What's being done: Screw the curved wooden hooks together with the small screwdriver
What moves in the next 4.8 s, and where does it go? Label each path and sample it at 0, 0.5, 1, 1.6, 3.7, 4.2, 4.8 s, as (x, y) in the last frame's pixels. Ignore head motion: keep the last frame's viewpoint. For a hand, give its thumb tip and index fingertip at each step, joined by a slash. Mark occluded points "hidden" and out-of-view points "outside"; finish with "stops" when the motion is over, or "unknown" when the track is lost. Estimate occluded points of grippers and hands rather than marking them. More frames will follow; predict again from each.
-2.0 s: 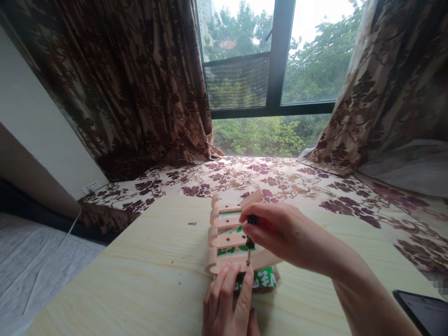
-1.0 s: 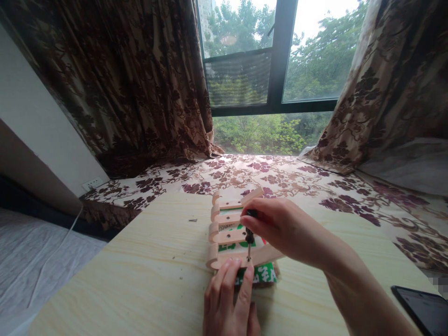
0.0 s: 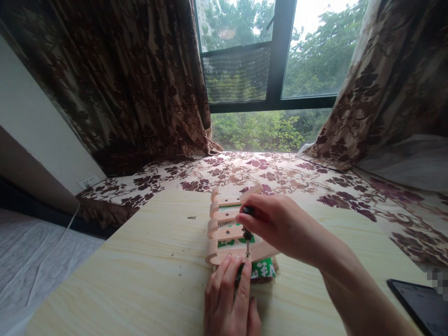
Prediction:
right hand: (238, 218)/(251, 228) (237, 215)/(247, 225) (237, 217)/(249, 225) (240, 220)/(247, 228) (237, 240)/(241, 247) (239, 236)/(237, 240) (242, 232)/(244, 241)

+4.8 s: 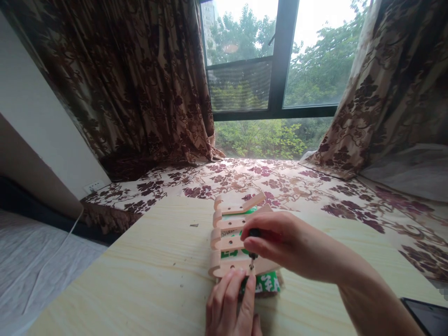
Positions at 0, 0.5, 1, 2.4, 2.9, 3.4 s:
green and white tissue pack: (244, 256) (244, 256) (244, 256) hidden (238, 247) (239, 248)
right hand: (247, 242)/(249, 252) (244, 241)/(243, 247) (247, 236)/(253, 246) (246, 237)/(250, 239) (248, 237)/(254, 242) (248, 240)/(253, 242)

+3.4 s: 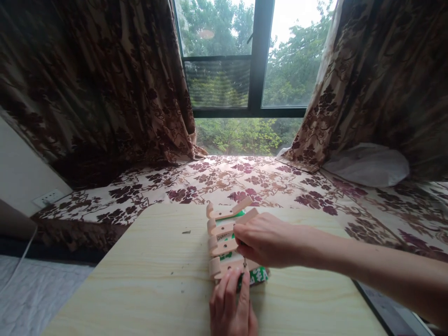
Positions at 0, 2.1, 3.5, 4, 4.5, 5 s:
right hand: (243, 246)/(247, 246) (244, 245)/(248, 246) (245, 246)/(251, 249) (250, 250)/(255, 255) (249, 251)/(253, 253) (251, 252)/(256, 255)

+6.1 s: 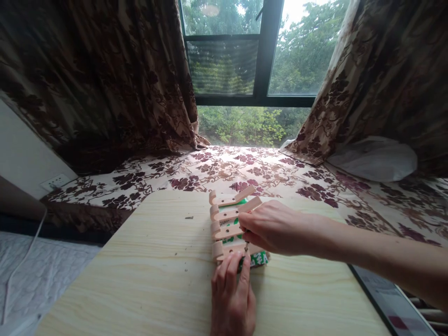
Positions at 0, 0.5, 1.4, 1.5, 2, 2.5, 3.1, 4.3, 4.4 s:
right hand: (248, 233)/(253, 234) (249, 235)/(255, 238) (251, 232)/(256, 240) (253, 230)/(259, 238) (250, 237)/(253, 243) (252, 236)/(258, 244) (249, 231)/(257, 237) stops

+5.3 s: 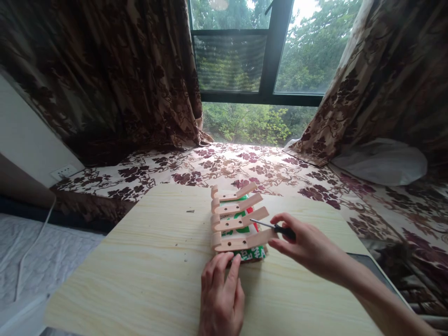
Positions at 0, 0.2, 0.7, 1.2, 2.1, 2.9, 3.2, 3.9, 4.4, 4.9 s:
small black-handled screwdriver: (277, 229) (276, 232) (276, 230) (264, 253) (263, 265) stops
rack of curved wooden hooks: (238, 219) (237, 219) (236, 218) (237, 220) (231, 229) stops
green and white tissue pack: (241, 232) (241, 232) (241, 232) (236, 234) (231, 243) stops
small metal screw: (190, 211) (190, 211) (190, 211) (190, 211) (190, 211) (190, 211) (190, 211) (190, 225) (189, 242) (203, 238)
left hand: (231, 278)/(240, 258) (229, 273)/(238, 257) (228, 271)/(237, 258) (220, 259)/(211, 237) (212, 269)/(214, 257) (209, 268)/(211, 255) (183, 234)/(188, 229) (199, 207)/(196, 202) (182, 247)/(187, 239) (198, 241)/(205, 233)
right hand: (272, 238)/(271, 227) (267, 238)/(263, 234) (266, 235)/(263, 232) (256, 261)/(251, 252) (252, 273)/(249, 271) (250, 271)/(245, 267) (251, 271)/(252, 270) (250, 270)/(248, 267) (250, 271)/(246, 268) (251, 271)/(248, 271)

